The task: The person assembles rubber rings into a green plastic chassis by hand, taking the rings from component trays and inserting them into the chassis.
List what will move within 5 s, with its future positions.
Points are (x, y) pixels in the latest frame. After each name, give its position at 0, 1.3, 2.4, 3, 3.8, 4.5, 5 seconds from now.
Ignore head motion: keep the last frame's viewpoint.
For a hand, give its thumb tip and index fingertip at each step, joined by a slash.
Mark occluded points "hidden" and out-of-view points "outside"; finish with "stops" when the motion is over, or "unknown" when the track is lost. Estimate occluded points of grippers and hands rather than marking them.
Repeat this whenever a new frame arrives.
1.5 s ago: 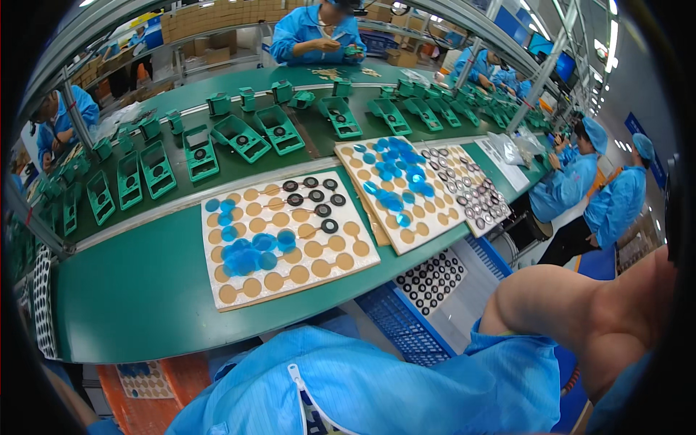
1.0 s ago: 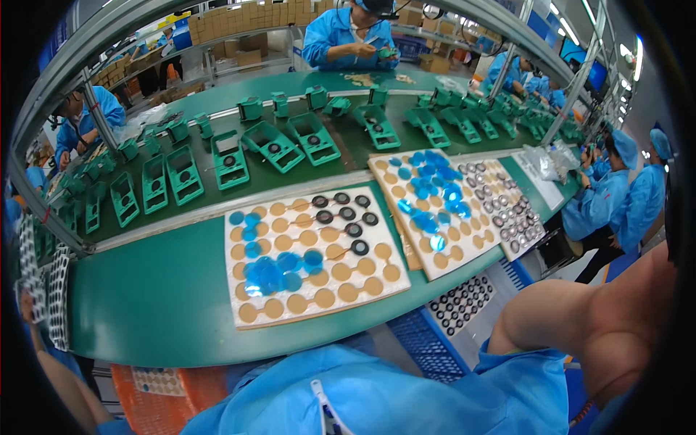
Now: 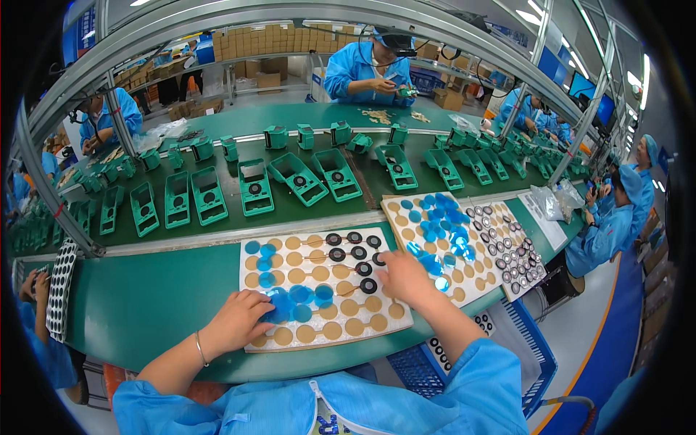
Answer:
black ring-shaped speaker with wire: (373, 241) (366, 235) (311, 268) (304, 272) (299, 274) stops
left hand: (271, 329)/(272, 310) (299, 262)/(301, 251) (292, 260)/(299, 263) (287, 264)/(290, 268) (283, 263)/(287, 265) (279, 266)/(282, 270) (278, 268)/(282, 269)
right hand: (380, 269)/(386, 257) (350, 234)/(350, 232) (305, 273)/(300, 250) (299, 277)/(295, 253) (292, 278)/(290, 254) (289, 278)/(288, 255) (289, 274)/(282, 254)

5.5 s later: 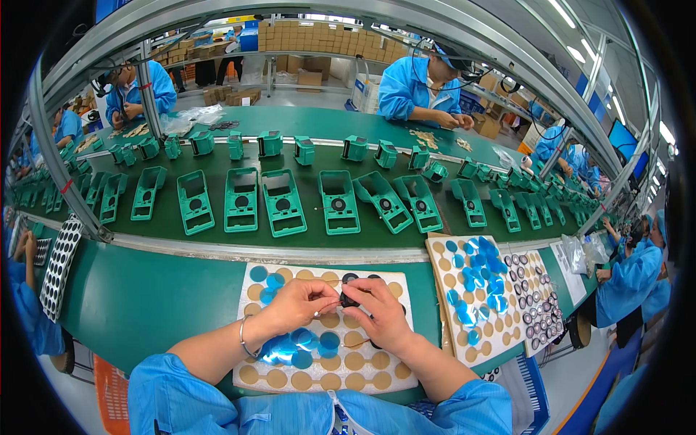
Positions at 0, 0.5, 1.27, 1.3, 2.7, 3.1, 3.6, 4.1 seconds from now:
black ring-shaped speaker with wire: (348, 298) (347, 294) (345, 288) (343, 288) (291, 209) (295, 209) stops
round blue backing film: hidden (335, 299) (279, 310) stops
left hand: (335, 300)/(338, 303) (324, 301)/(326, 302) (303, 296)/(301, 292) (305, 294)/(301, 289) (303, 261)/(298, 239) (304, 266)/(301, 242) stops
right hand: (346, 313)/(346, 289) (353, 299)/(345, 282) (361, 287)/(345, 274) (359, 287)/(344, 274) (305, 215)/(303, 206) stops

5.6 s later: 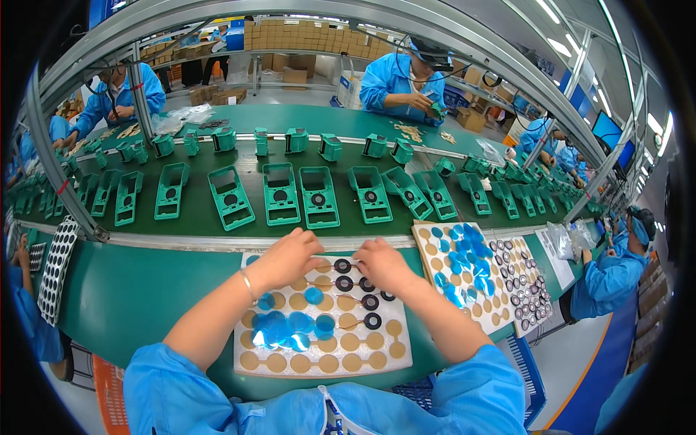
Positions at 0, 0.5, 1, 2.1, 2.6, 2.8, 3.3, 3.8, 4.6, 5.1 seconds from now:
black ring-shaped speaker with wire: (360, 266) (358, 263) (305, 275) (293, 275) (309, 243) (311, 240) (300, 240) (303, 227) (266, 254) (266, 255)
green plastic chassis: (281, 194) (281, 194) (281, 194) (281, 194) (281, 194) (281, 194) (280, 195) (270, 184) (260, 245) (259, 247)
left hand: (318, 263)/(320, 253) (312, 283)/(314, 277) (297, 270)/(308, 267) (282, 272)/(287, 277) (273, 283)/(271, 284) (264, 275)/(260, 272) (276, 207)/(269, 209) (260, 187)/(259, 191) (260, 268)/(261, 253) (260, 272)/(259, 255)
right hand: (362, 265)/(358, 260) (356, 267)/(357, 258) (308, 285)/(301, 262) (298, 289)/(293, 266) (313, 251)/(312, 235) (316, 247)/(312, 230) (304, 248)/(303, 228) (306, 239)/(308, 224) (278, 270)/(271, 254) (279, 269)/(269, 255)

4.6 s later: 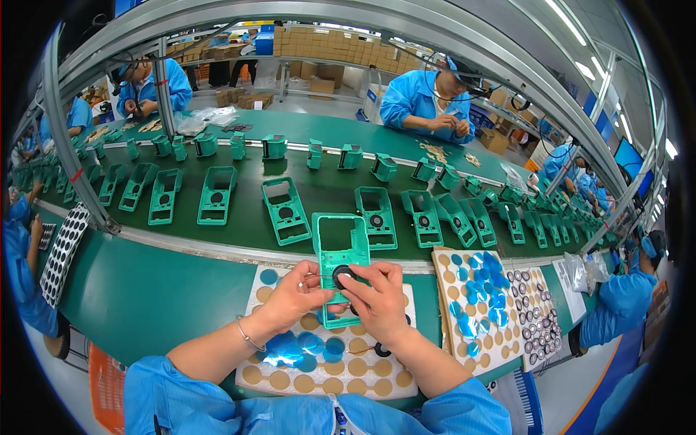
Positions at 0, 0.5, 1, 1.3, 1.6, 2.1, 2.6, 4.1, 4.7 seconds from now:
black ring-shaped speaker with wire: (343, 276) (341, 278) (335, 277) (327, 273) (328, 275) (327, 276) (346, 209) (366, 216) (366, 216)
black ring-shaped speaker with wire: hidden hidden hidden hidden hidden hidden hidden (345, 309) (314, 302)
green plastic chassis: (343, 269) (342, 270) (335, 269) (327, 266) (328, 262) (325, 261) (346, 207) (365, 212) (365, 212)
left hand: (332, 291)/(329, 274) (332, 294)/(328, 276) (328, 296)/(325, 276) (321, 292)/(318, 271) (319, 296)/(317, 270) (303, 294)/(304, 267) (335, 212)/(333, 205) (305, 299)/(305, 293) (301, 291)/(318, 295)
right hand: (348, 292)/(345, 277) (349, 291)/(344, 278) (345, 292)/(338, 277) (340, 296)/(331, 273) (350, 273)/(359, 252) (317, 273)/(313, 265) (349, 284)/(369, 257) (339, 288)/(340, 284) (315, 309)/(310, 291)

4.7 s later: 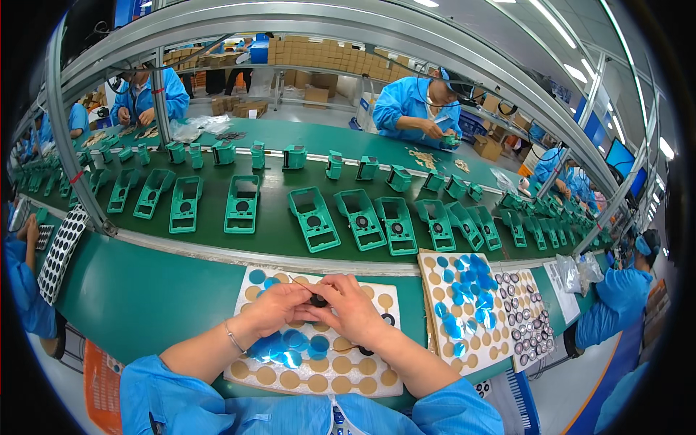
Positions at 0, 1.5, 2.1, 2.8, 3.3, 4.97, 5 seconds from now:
black ring-shaped speaker with wire: (319, 300) (344, 266) (358, 251) (310, 281) stops
green plastic chassis: (314, 219) (314, 219) (322, 220) (310, 273) (309, 271) stops
left hand: (306, 291)/(321, 294) (290, 273)/(286, 270) (312, 221)/(313, 224) (296, 292)/(300, 277) (297, 293)/(299, 278) (293, 301)/(292, 281) (294, 303)/(292, 282)
right hand: (319, 306)/(315, 290) (343, 279)/(341, 255) (358, 257)/(358, 248) (317, 295)/(311, 280) (316, 295)/(310, 280) (314, 283)/(311, 272) (312, 284)/(308, 274)

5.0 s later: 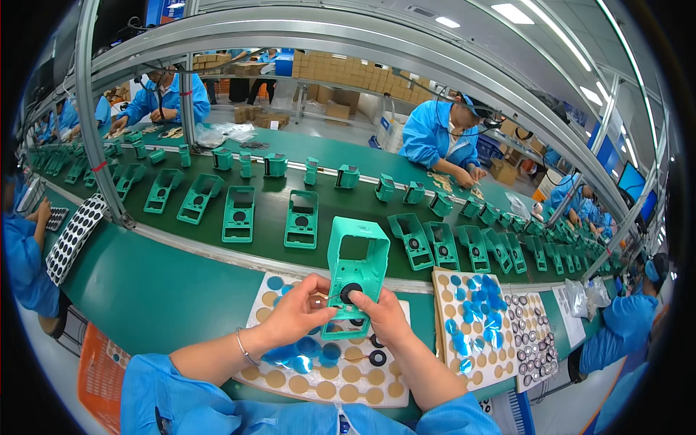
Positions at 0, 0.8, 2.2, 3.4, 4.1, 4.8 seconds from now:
black ring-shaped speaker with wire: (351, 294) (358, 242) stops
black ring-shaped speaker with wire: hidden (350, 318) (338, 301) (359, 276) (360, 272) (367, 264)
green plastic chassis: (355, 278) (359, 241) stops
green plastic chassis: (301, 220) (301, 220) (301, 220) (301, 220) (301, 220) (325, 231)
left hand: (335, 312)/(334, 292) (347, 245)/(346, 244) (335, 307)/(344, 276) (309, 307)/(308, 309) (306, 290)/(302, 284) (314, 236)/(311, 237)
right hand: (354, 295)/(348, 286) (346, 315)/(346, 312) (338, 322)/(332, 291) (358, 290)/(357, 264) (354, 287)/(356, 264) (363, 275)/(368, 258)

